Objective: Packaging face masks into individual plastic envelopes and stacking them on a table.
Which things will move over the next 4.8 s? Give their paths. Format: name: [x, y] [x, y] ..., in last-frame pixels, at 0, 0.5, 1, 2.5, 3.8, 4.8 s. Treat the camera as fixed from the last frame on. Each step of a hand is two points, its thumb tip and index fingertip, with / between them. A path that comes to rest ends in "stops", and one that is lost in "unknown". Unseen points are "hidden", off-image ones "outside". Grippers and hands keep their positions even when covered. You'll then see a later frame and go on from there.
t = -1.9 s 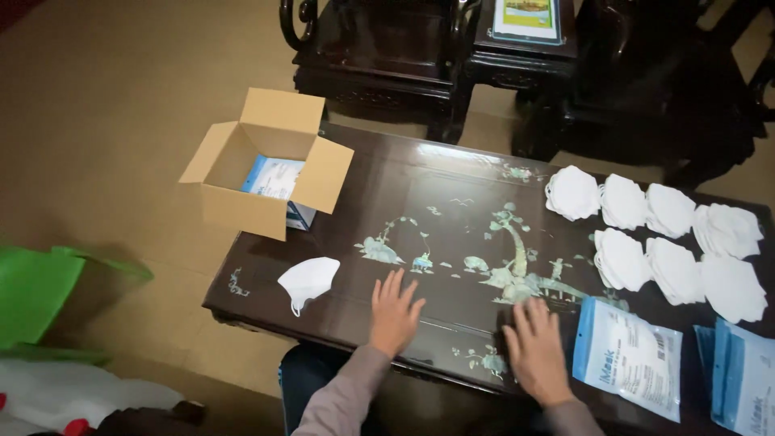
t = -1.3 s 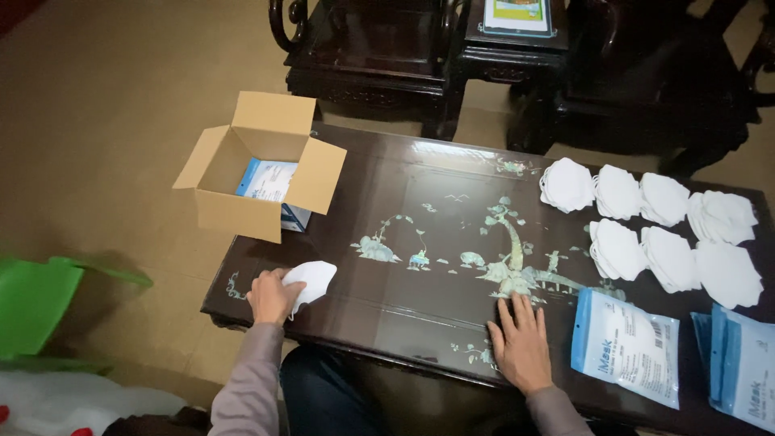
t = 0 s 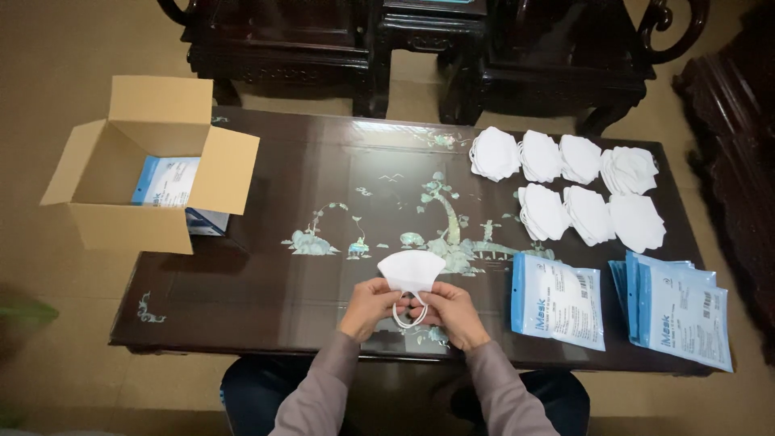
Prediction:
white folded face mask: [411, 270] [398, 302] [401, 298] hidden hidden hidden
blue and white plastic mask envelope: [558, 300] [558, 300] [560, 299] [466, 303] [417, 289] [443, 300]
left hand: [403, 293]/[400, 287] [384, 274]/[398, 273] [398, 289]/[400, 290] [434, 285]/[460, 292] [399, 285]/[373, 261] [426, 292]/[412, 255]
right hand: [418, 296]/[416, 291] [412, 295]/[414, 294] [510, 285]/[528, 275] [446, 318]/[451, 321] [442, 285]/[458, 262] [448, 303]/[459, 284]

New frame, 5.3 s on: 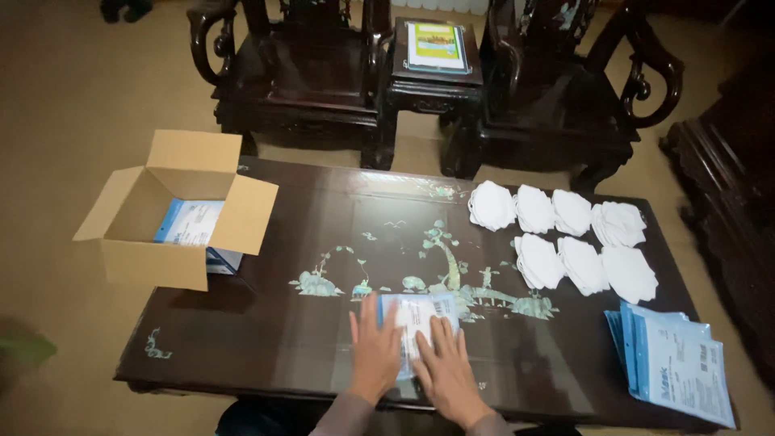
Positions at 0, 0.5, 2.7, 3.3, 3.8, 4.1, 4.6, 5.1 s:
blue and white plastic mask envelope: [418, 331] [418, 342] [185, 215] [194, 216] stops
left hand: [400, 328]/[395, 301] [412, 340]/[392, 307] [197, 236]/[224, 216] [355, 324]/[340, 294] [355, 319]/[340, 297] stops
right hand: [411, 364]/[414, 332] [432, 347]/[437, 329] [437, 328]/[455, 310] [442, 330]/[463, 311] stops

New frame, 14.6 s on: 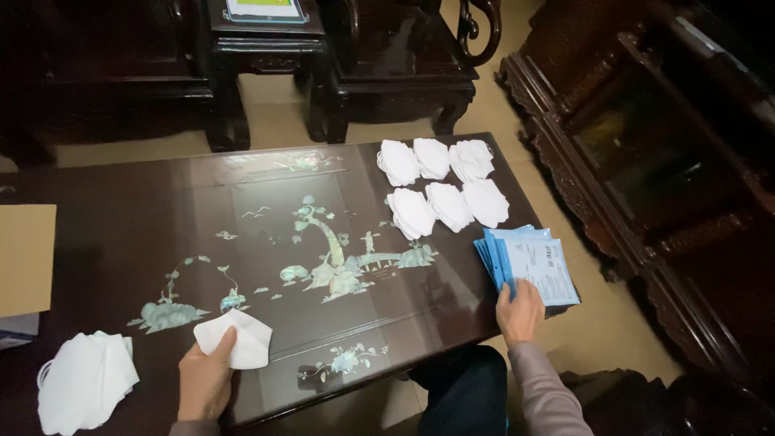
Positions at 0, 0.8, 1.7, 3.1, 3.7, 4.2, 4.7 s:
white folded face mask: [235, 338] [236, 339] [269, 331] [284, 324] hidden hidden hidden
blue and white plastic mask envelope: [535, 270] [532, 268] [315, 286] [314, 313] [309, 336] [310, 328] [309, 319]
left hand: [233, 331]/[231, 326] [233, 332]/[231, 327] [265, 321]/[265, 316] [258, 308]/[294, 298] [296, 334]/[303, 322] [296, 331]/[299, 331] [295, 329]/[266, 301]
right hand: [507, 286]/[515, 281] [516, 288]/[512, 299] [302, 330]/[307, 316] [297, 342]/[303, 344] [358, 311]/[358, 301] [356, 303]/[353, 299] [308, 335]/[306, 305]

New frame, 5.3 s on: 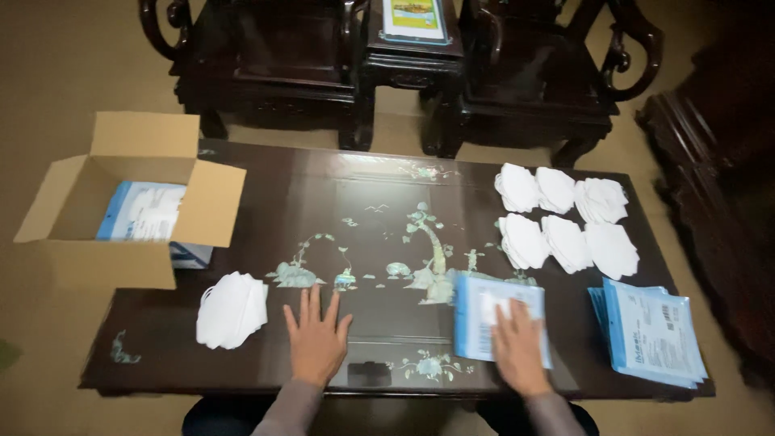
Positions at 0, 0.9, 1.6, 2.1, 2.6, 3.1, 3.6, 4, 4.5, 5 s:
blue and white plastic mask envelope: [500, 320] [520, 326] [520, 326] [520, 326] [520, 326] [520, 326] [521, 325] [522, 325] [524, 323] [459, 320]
white folded face mask: hidden hidden [330, 320] [383, 289] [384, 317] [373, 316] [376, 319] [377, 321] [378, 322] [408, 333]
left hand: [348, 318]/[336, 292] [225, 317]/[195, 310] [309, 311]/[308, 315] [379, 306]/[378, 308] [374, 320]/[377, 314] [371, 307]/[377, 310] [372, 308]/[378, 309] [373, 310]/[378, 311] [372, 311]/[379, 312] [406, 322]/[413, 321]
right hand: [492, 330]/[495, 306] [398, 333]/[401, 306] [405, 309]/[399, 287] [390, 303]/[392, 305] [406, 303]/[397, 299] [388, 310]/[390, 308] [480, 326]/[501, 317] [489, 325]/[494, 330] [494, 334]/[504, 314] [436, 342]/[440, 343]

